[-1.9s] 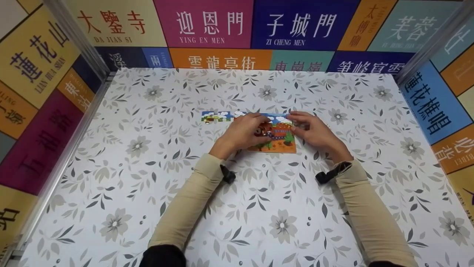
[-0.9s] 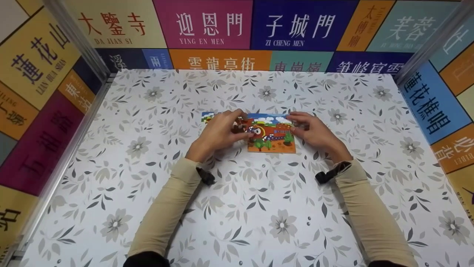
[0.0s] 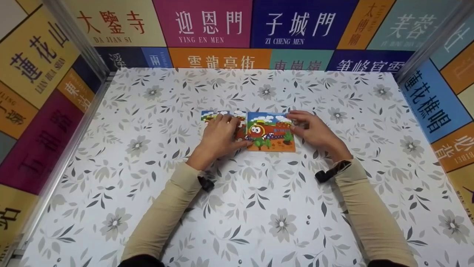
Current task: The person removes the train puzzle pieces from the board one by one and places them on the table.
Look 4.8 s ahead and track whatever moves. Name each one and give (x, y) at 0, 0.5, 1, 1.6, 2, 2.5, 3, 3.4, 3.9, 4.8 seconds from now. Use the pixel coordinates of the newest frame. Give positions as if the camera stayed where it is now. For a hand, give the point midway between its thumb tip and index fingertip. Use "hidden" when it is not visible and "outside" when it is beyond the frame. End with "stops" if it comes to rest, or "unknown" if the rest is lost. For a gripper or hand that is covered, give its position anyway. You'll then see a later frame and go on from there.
red train body puzzle piece: (241, 132) (242, 132) (238, 130) (225, 130) (224, 130) (223, 129) (223, 129) hidden hidden hidden
left hand: (249, 131) (247, 131) (244, 125) (229, 124) (228, 123) (226, 123) (231, 127) (235, 127) (260, 125) (265, 123)

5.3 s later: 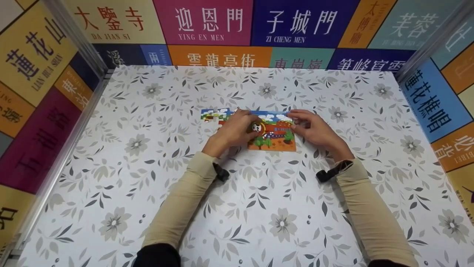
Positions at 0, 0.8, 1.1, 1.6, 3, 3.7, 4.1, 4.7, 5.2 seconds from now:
train face puzzle piece: (256, 128) (253, 122) (246, 118) (239, 113) (212, 128) (209, 126) stops
left hand: (266, 126) (259, 118) (251, 114) (243, 110) (213, 126) (211, 126) (211, 126) (241, 128) (273, 143)

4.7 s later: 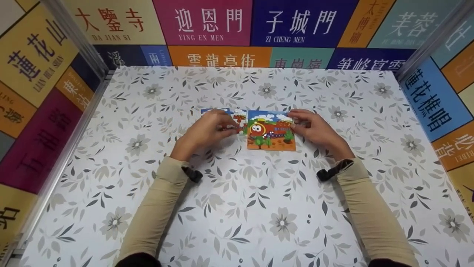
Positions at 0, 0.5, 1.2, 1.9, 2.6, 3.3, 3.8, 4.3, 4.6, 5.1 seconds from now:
pine tree corner puzzle piece: (288, 142) (288, 142) (288, 142) (289, 140) (288, 139) (284, 137) (268, 130) (253, 128) (246, 131) (242, 141)
left hand: (241, 127) (273, 142) (292, 135) (293, 135) (293, 134) (286, 134) (272, 125) (257, 124) (250, 127) (246, 138)

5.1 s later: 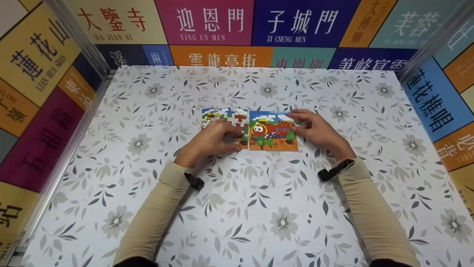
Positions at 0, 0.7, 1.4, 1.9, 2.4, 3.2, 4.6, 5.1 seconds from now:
orange ground edge puzzle piece: (273, 145) (273, 145) (273, 145) (273, 145) (273, 144) (272, 141) (253, 133) (237, 133)
left hand: (247, 138) (248, 139) (267, 141) (276, 139) (278, 134) (278, 136) (253, 128) (239, 129)

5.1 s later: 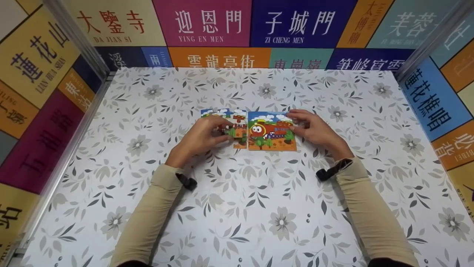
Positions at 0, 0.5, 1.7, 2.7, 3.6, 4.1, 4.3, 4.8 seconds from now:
orange ground edge puzzle piece: (236, 133) (227, 137) (223, 142) hidden hidden hidden hidden hidden
left hand: (238, 130) (229, 134) (224, 140) (248, 137) (265, 140) (265, 140) stops

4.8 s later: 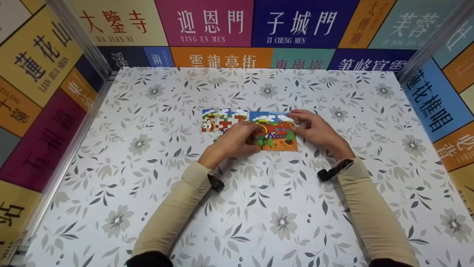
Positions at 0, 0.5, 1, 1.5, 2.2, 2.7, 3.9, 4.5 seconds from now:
green bush corner puzzle piece: (258, 143) (259, 142) (258, 142) (258, 141) (244, 138) (222, 134) (210, 142) (209, 142)
left hand: (266, 136) (267, 137) (268, 139) (267, 139) (251, 130) (227, 129) (213, 139) (213, 139)

